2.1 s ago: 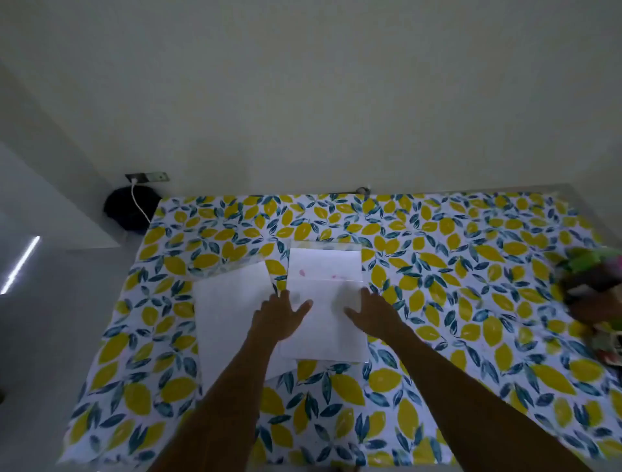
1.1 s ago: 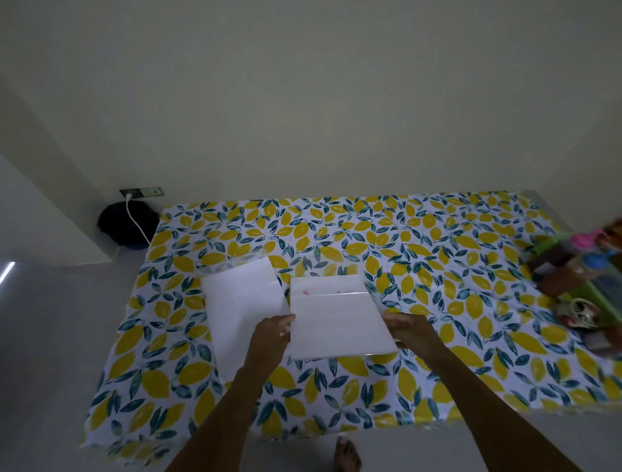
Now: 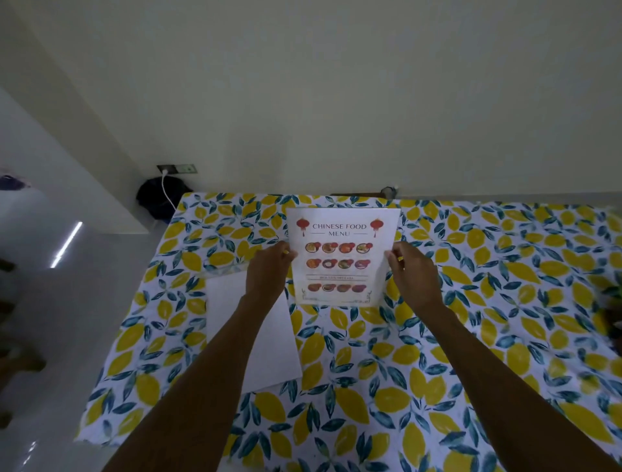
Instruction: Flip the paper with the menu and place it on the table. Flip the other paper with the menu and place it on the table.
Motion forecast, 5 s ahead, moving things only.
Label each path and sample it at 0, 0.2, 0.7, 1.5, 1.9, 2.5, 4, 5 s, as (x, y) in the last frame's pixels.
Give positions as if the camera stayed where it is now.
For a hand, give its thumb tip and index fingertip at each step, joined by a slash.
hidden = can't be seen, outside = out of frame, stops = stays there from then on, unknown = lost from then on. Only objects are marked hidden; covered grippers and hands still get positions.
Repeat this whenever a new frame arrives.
Thai food menu in clear stand: (253, 329) (253, 329) (253, 329) (253, 329) (238, 346) (226, 317) (237, 252) (236, 256)
left hand: (293, 251)/(287, 258) (293, 251)/(287, 259) (269, 270)/(270, 271) (211, 339)/(202, 338) (171, 357)/(183, 347) (158, 329)/(166, 322) (182, 238)/(183, 241) (199, 261)/(182, 239)
right hand: (390, 252)/(394, 258) (389, 252)/(393, 258) (387, 275)/(391, 273) (278, 348)/(281, 342) (283, 367)/(277, 346) (273, 328)/(272, 320) (278, 257)/(283, 247) (261, 281)/(281, 248)

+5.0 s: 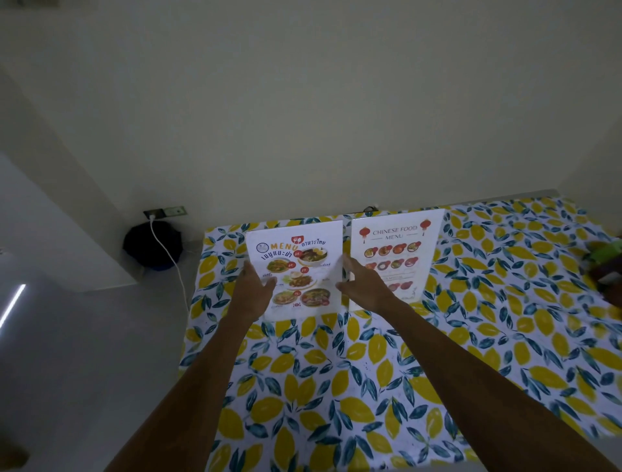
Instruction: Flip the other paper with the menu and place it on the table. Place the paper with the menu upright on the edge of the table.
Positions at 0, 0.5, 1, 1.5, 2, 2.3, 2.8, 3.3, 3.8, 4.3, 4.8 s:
Chinese food menu in clear stand: (394, 260) (394, 260) (394, 260) (392, 258) (438, 229) (500, 204) (562, 170) (576, 166) (571, 167) stops
left hand: (275, 278)/(249, 262) (348, 309)/(326, 287) (375, 295)/(351, 283) (363, 273)/(352, 269) (407, 240)/(399, 241) (463, 214)/(455, 215) (539, 181)/(529, 183) (553, 174)/(544, 178) (549, 178)/(539, 183) (553, 180)/(541, 184) (568, 181)/(542, 170)
right hand: (339, 286)/(346, 256) (420, 319)/(410, 291) (446, 307)/(437, 283) (429, 268)/(435, 271) (479, 246)/(486, 250) (539, 224)/(544, 229) (597, 182)/(604, 186) (605, 176)/(606, 179) (600, 179)/(599, 184) (601, 179)/(597, 183) (603, 176)/(606, 168)

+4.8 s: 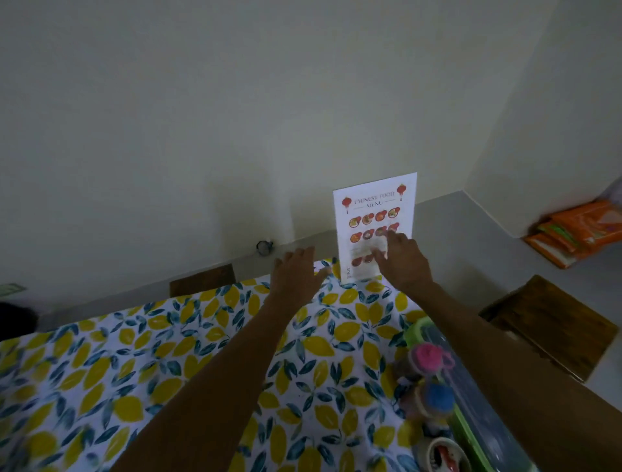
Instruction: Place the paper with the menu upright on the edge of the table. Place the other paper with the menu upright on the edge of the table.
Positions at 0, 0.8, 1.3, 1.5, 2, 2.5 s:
left hand: (323, 270)/(305, 250) outside outside outside outside outside
right hand: (371, 254)/(383, 238) outside outside outside outside outside

